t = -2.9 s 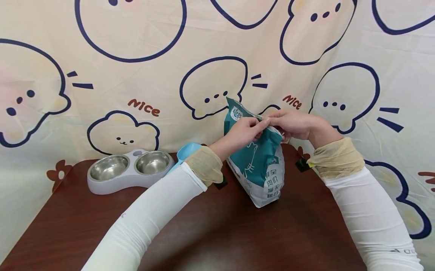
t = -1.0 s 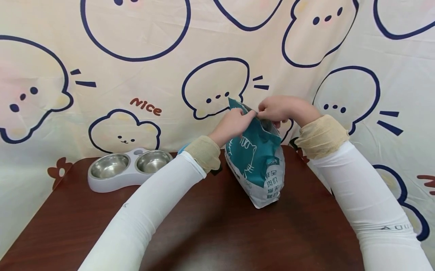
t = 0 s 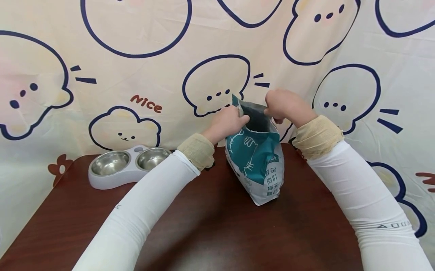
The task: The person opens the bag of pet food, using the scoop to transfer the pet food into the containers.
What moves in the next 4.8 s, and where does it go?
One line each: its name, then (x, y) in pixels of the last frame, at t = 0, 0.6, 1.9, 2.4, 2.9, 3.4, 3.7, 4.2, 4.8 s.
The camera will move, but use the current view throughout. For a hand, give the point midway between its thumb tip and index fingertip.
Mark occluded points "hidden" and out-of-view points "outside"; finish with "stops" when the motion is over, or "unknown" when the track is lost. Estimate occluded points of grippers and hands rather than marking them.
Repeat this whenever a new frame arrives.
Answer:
teal and white pet food bag: (256, 152) (253, 154) (273, 140) (276, 143) (264, 148) (255, 155) (249, 156) (246, 163) (249, 163)
left hand: (238, 124) (220, 121) (244, 120) (245, 140) (238, 154) (231, 168) (224, 170) (223, 185) (225, 185)
right hand: (264, 115) (275, 114) (287, 103) (283, 115) (275, 149) (261, 164) (258, 165) (257, 167) (257, 172)

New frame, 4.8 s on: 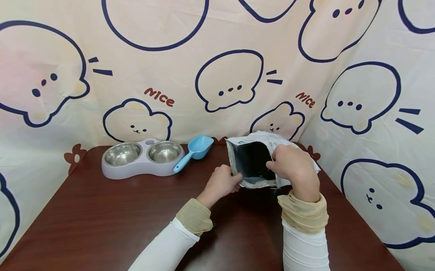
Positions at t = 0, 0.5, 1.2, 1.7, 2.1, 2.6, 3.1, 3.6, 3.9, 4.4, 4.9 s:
light blue plastic scoop: (197, 150) (197, 150) (197, 150) (199, 149) (199, 149) (198, 149) (198, 155) (202, 155) (203, 152) (200, 149) (208, 151)
left hand: (235, 180) (235, 181) (204, 150) (188, 154) (188, 157) (187, 163) (186, 168) (189, 164) (188, 161) (177, 160) (182, 163)

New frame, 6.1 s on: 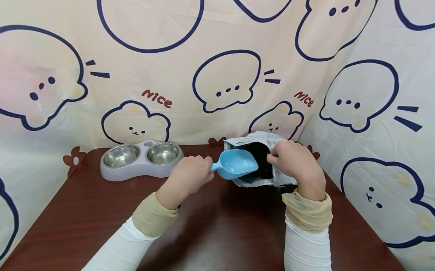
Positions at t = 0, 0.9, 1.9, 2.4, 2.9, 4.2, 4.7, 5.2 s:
light blue plastic scoop: (233, 164) (248, 162) (250, 164) (251, 165) (251, 165) (248, 164) (244, 165) (231, 165)
left hand: (202, 174) (226, 162) (233, 168) (235, 170) (235, 171) (231, 172) (220, 174) (203, 173)

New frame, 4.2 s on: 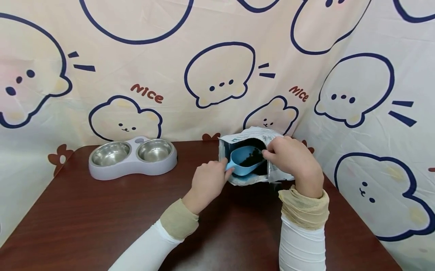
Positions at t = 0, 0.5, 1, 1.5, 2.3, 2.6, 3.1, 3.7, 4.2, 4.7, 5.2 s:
light blue plastic scoop: (243, 162) (238, 162) (224, 164) (182, 145) (149, 149) (148, 151) (147, 151) (146, 151) (147, 150) stops
left hand: (225, 170) (213, 173) (196, 172) (159, 155) (130, 152) (129, 154) (130, 153) (133, 149) (132, 147) (132, 143) (131, 142)

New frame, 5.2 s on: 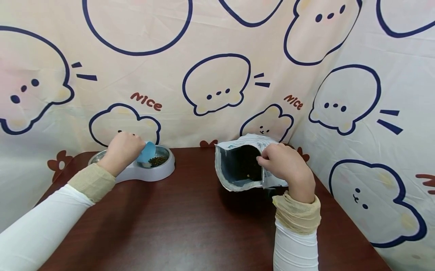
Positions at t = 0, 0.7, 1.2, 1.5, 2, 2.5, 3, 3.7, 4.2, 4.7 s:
light blue plastic scoop: (146, 152) (142, 146) (167, 151) (195, 168) (228, 165) (233, 163) (235, 161) (238, 162) stops
left hand: (130, 147) (121, 150) (141, 163) (167, 175) (204, 171) (213, 170) (220, 173) (227, 172) stops

